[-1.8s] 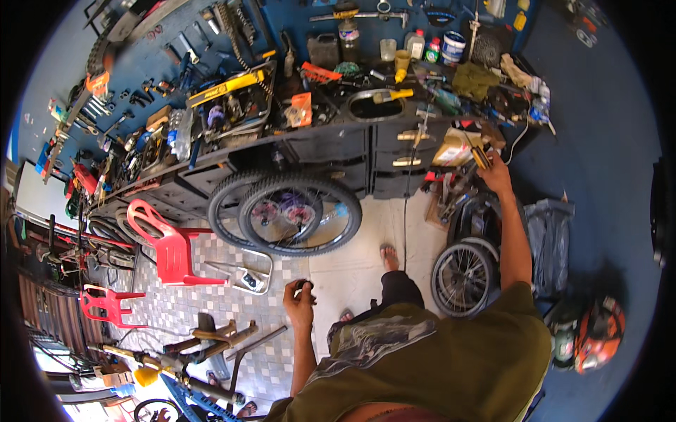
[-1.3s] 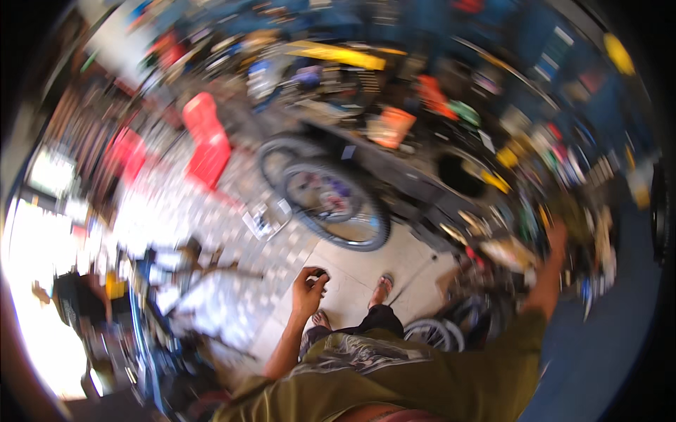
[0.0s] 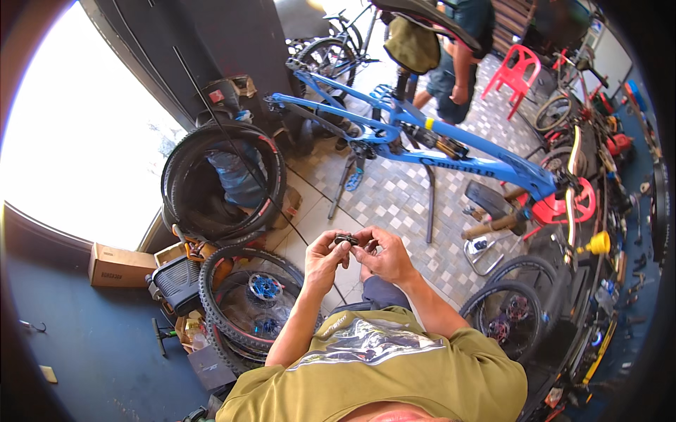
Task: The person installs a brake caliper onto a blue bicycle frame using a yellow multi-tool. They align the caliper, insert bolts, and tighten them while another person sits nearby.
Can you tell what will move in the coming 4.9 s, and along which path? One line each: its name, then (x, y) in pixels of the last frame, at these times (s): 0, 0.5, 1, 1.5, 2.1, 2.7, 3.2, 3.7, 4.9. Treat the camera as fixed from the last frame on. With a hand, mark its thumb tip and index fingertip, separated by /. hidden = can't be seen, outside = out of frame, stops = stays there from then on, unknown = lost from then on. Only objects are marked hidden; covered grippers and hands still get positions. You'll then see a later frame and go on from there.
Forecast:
black brake pad set: (346, 239) (337, 134) (313, 84) (281, 91) (305, 100) (382, 163) (398, 179) (399, 177) (403, 159)
left hand: (347, 243)/(346, 235) (333, 140)/(331, 132) (307, 87)/(313, 83) (275, 92)/(281, 92) (301, 106)/(307, 101) (377, 167)/(385, 163) (393, 184)/(401, 180) (397, 182)/(403, 179) (402, 165)/(406, 162)
right hand: (355, 250)/(356, 239) (343, 140)/(344, 132) (317, 91)/(320, 85) (283, 95)/(287, 90) (300, 107)/(312, 107) (547, 287)/(568, 287) (552, 273)/(569, 282) (555, 273)/(568, 287) (555, 274)/(569, 292)

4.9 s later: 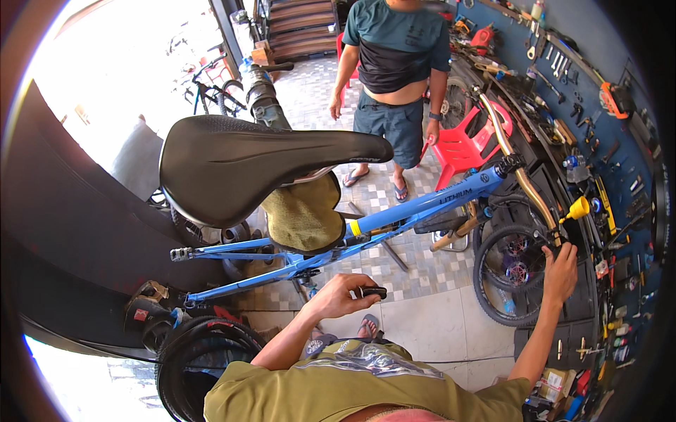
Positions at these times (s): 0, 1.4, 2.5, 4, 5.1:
black brake pad set: (370, 292) (225, 263) (193, 266) (194, 266) (199, 265)
left hand: (375, 301)/(373, 291) (228, 271)/(229, 260) (196, 272)/(190, 261) stops
right hand: (546, 248)/(565, 248) (426, 298)/(441, 268) (204, 267)/(201, 259) (200, 271)/(189, 252) (205, 270)/(210, 261)

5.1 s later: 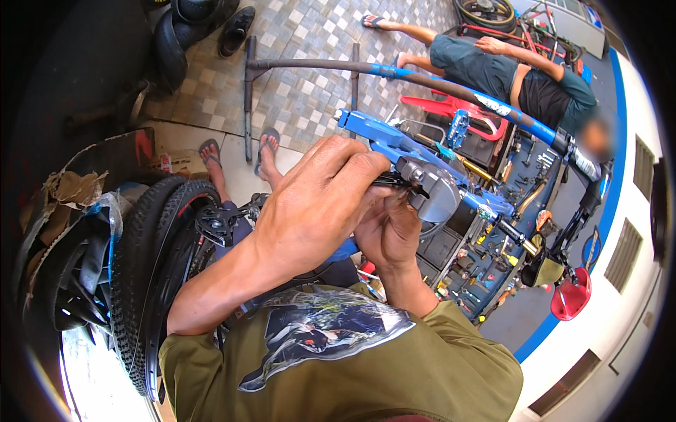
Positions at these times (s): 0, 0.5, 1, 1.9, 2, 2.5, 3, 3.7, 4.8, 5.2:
black brake pad set: (390, 181) (388, 188) (386, 189) (396, 200) (396, 200) (400, 197) hidden hidden hidden (382, 227)
left hand: (373, 192)/(382, 164) (364, 199)/(380, 169) (358, 193)/(376, 171) (366, 203)/(388, 172) (366, 204)/(387, 173) (373, 197)/(390, 176) (379, 201)/(402, 185) (371, 197)/(392, 185) (378, 219)/(365, 182) (395, 239)/(353, 189)
right hand: (388, 193)/(389, 162) (392, 201)/(385, 161) (395, 207)/(387, 162) (400, 207)/(387, 169) (402, 207)/(385, 168) (392, 208)/(388, 163) (417, 203)/(376, 175) (420, 207)/(379, 158) (411, 210)/(403, 167) (410, 200)/(395, 166)

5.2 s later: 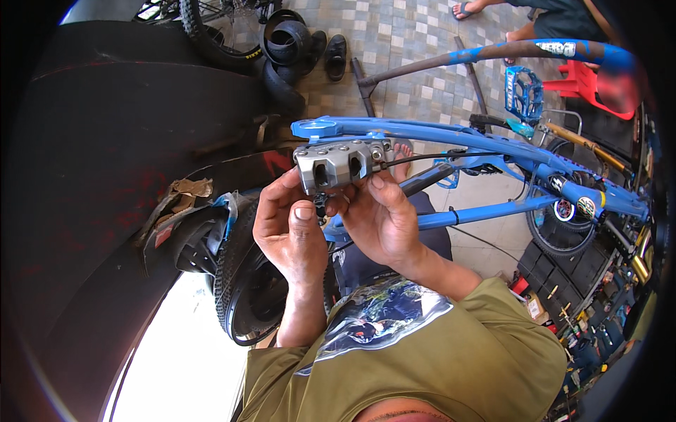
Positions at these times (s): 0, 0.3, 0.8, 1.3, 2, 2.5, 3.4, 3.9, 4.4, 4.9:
left hand: (296, 207)/(296, 174) (289, 192)/(290, 179) (292, 195)/(280, 169) (286, 193)/(300, 164) (289, 196)/(314, 157) (311, 179)/(307, 157) (307, 143)/(317, 134) (273, 139)/(304, 122) (288, 102)/(276, 80) (536, 236)/(535, 220)
right hand: (377, 181)/(351, 151) (373, 168)/(344, 156) (373, 171)/(342, 160) (376, 163)/(333, 147) (379, 169)/(350, 154) (440, 198)/(428, 174) (461, 174)/(449, 169) (495, 207)/(483, 203) (497, 255)/(492, 251) (506, 293)/(503, 290)

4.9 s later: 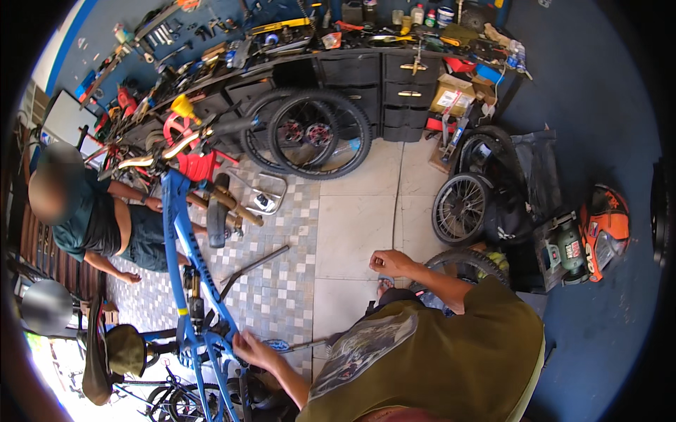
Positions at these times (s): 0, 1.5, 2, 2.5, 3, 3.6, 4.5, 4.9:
yellow folding multi-tool: (452, 42) (452, 42) (452, 42) (452, 42) (443, 41) (431, 24) (343, 125) (296, 190)
left hand: (244, 334)/(237, 336) (369, 69)/(366, 67) (389, 33)/(389, 34) (387, 40)/(388, 40) (379, 25)/(376, 23) (355, 55)/(353, 52) (310, 151)/(314, 146) (302, 189)/(282, 206)
right hand: (369, 266)/(373, 263) (413, 79)/(414, 79) (442, 53)/(443, 53) (456, 43)/(457, 43) (446, 44)/(447, 39) (428, 26)/(430, 25) (317, 112)/(330, 145) (272, 177)/(293, 208)

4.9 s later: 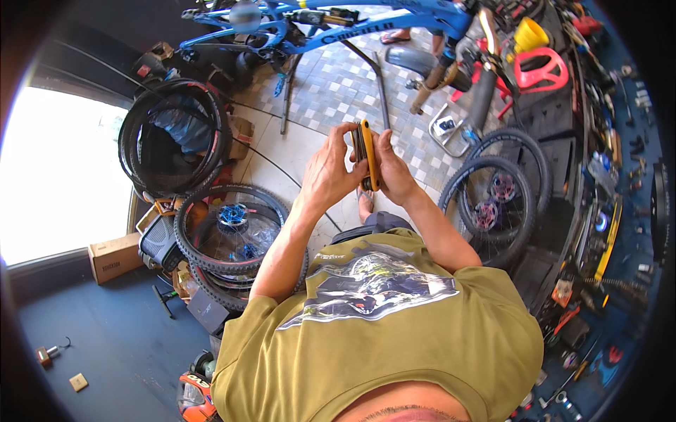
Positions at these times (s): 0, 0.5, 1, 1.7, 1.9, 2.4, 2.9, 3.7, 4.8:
yellow folding multi-tool: (365, 154) (311, 108) (246, 85) (199, 41) (195, 27) (206, 7) outside (203, 9) (199, 12)
small metal retaining bolt: hidden hidden hidden (181, 52) (184, 40) (192, 16) (199, 11) (192, 16) hidden
left hand: (362, 162)/(350, 132) (301, 112)/(295, 113) (219, 93)/(225, 98) (173, 49)/(176, 44) (175, 30)/(176, 27) (188, 17)/(192, 12) (189, 33)/(195, 32) (184, 32)/(191, 40) (186, 27)/(192, 33)
right hand: (391, 131)/(354, 144) (322, 84)/(305, 90) (235, 93)/(242, 89) (188, 50)/(190, 46) (185, 35)/(186, 32) (197, 13)/(199, 12) (201, 7)/(206, 5) (199, 13)/(199, 12) (198, 16)/(195, 14)

